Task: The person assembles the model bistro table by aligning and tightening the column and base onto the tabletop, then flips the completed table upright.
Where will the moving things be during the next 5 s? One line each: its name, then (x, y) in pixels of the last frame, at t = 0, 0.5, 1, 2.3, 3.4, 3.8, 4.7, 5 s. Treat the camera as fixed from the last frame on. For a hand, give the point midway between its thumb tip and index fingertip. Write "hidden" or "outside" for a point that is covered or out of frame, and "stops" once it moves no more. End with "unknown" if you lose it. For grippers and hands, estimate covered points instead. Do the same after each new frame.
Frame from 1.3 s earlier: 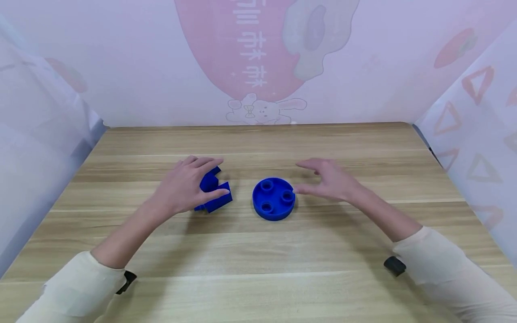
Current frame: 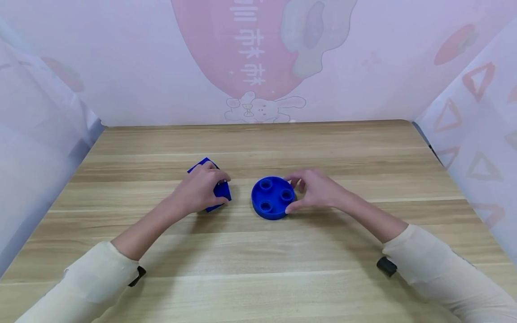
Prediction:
blue threaded table leg: (219, 194) (225, 189) (230, 183) (260, 182) (267, 190) (268, 189) (272, 191) (274, 195)
left hand: (220, 190) (222, 185) (226, 180) (250, 177) (259, 186) (263, 184) (266, 185) (267, 191)

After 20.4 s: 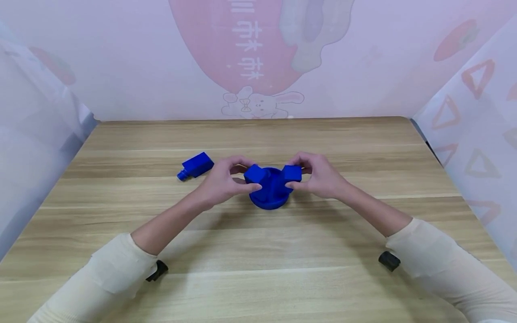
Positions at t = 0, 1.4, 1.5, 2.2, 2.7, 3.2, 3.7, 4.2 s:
blue threaded table leg: (257, 180) (265, 181) (266, 182) (269, 183) (269, 186) (261, 188) (255, 190) (255, 188)
left hand: (249, 177) (258, 179) (259, 180) (260, 183) (261, 187) (255, 189) (252, 192) (246, 188)

